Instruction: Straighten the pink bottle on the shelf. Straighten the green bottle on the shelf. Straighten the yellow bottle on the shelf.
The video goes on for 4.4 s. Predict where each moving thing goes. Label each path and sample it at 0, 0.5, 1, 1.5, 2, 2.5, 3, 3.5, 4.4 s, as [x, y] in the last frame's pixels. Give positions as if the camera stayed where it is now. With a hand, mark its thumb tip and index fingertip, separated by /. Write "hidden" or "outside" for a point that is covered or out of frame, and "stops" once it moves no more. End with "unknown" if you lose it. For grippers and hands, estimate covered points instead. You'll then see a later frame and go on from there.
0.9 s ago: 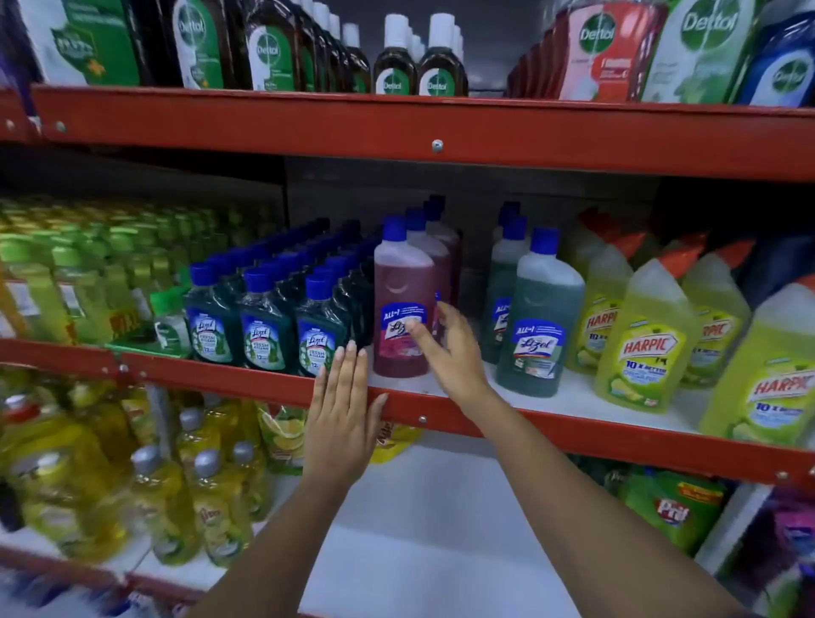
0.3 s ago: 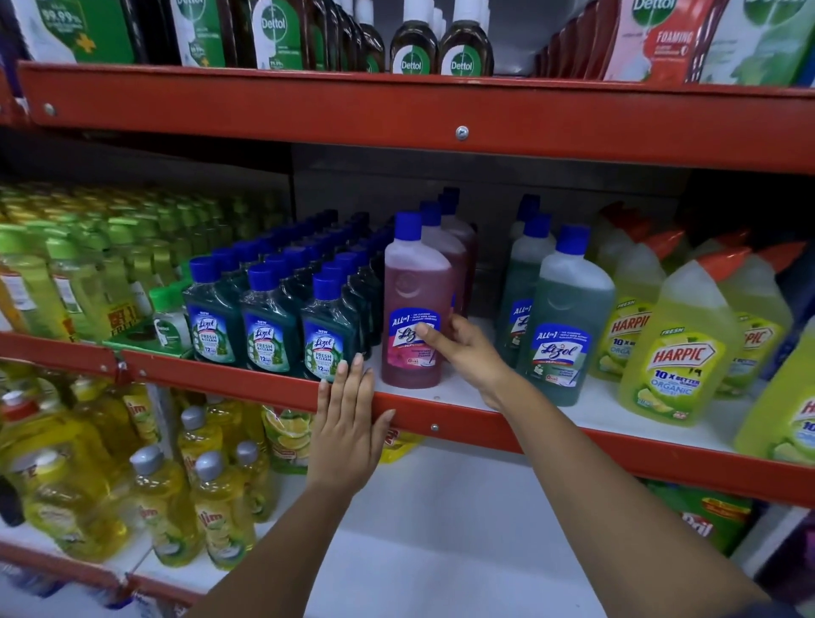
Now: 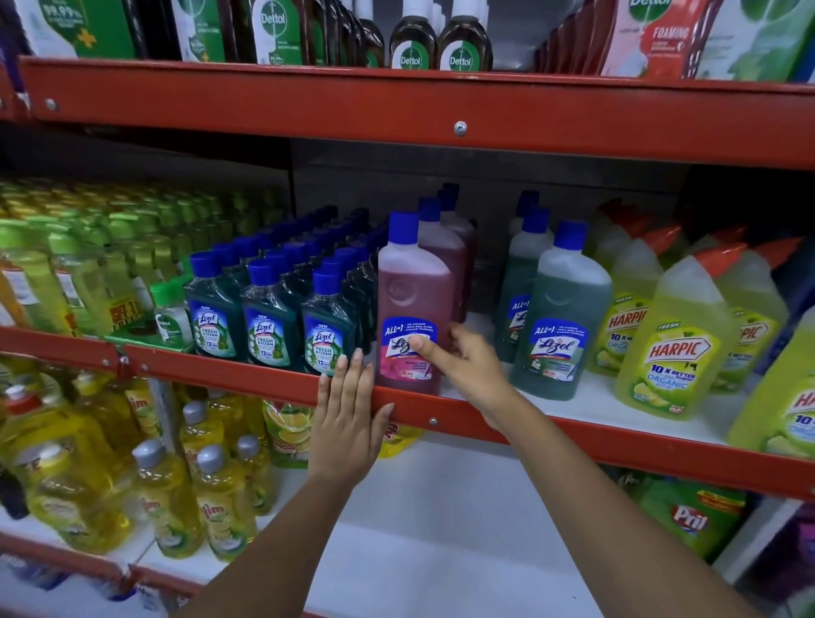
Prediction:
green Lizol bottle: [562, 316] [562, 316] [562, 316] [563, 323] [565, 330] stops
yellow Harpic bottle: [680, 339] [680, 339] [680, 339] [680, 339] [680, 339] [678, 338] [704, 379] [705, 361] [708, 358]
left hand: [386, 397]/[363, 360] [387, 400]/[363, 360] [390, 402]/[363, 360] [390, 403]/[363, 364] [391, 404]/[362, 365] [390, 405]/[362, 367] [398, 430]/[369, 388] [393, 406]/[364, 366] [398, 354]/[369, 318]
right hand: [414, 341]/[422, 329] [456, 395]/[477, 350] [575, 345]/[602, 321] [572, 340]/[572, 327] [582, 351]/[579, 337] [671, 290]/[709, 276] [705, 339]/[725, 319] [704, 329]/[717, 301] [414, 374]/[450, 328]

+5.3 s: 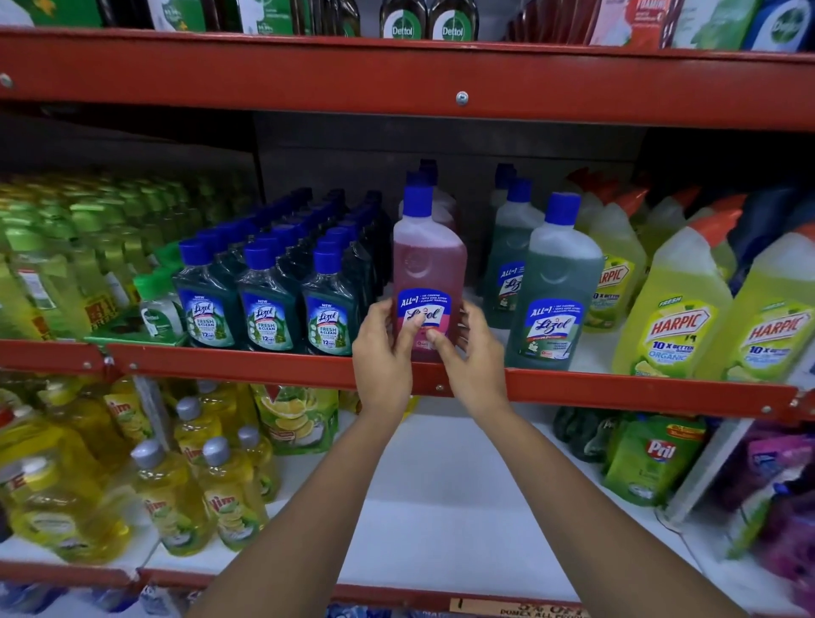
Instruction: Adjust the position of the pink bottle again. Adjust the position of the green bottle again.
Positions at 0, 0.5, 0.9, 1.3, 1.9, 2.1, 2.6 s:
green Lizol bottle: [555, 289] [557, 287] [549, 287] stops
left hand: [419, 312]/[397, 301] [531, 320]/[515, 303] [541, 329]/[518, 312] [532, 328]/[506, 313] [622, 342]/[603, 321] [648, 342]/[621, 315] [658, 333]/[629, 311]
right hand: [426, 329]/[449, 301] [567, 322]/[603, 304] [551, 332]/[575, 311] [544, 332]/[567, 311] [720, 343]/[733, 331] [698, 341]/[719, 325] [682, 338]/[695, 320]

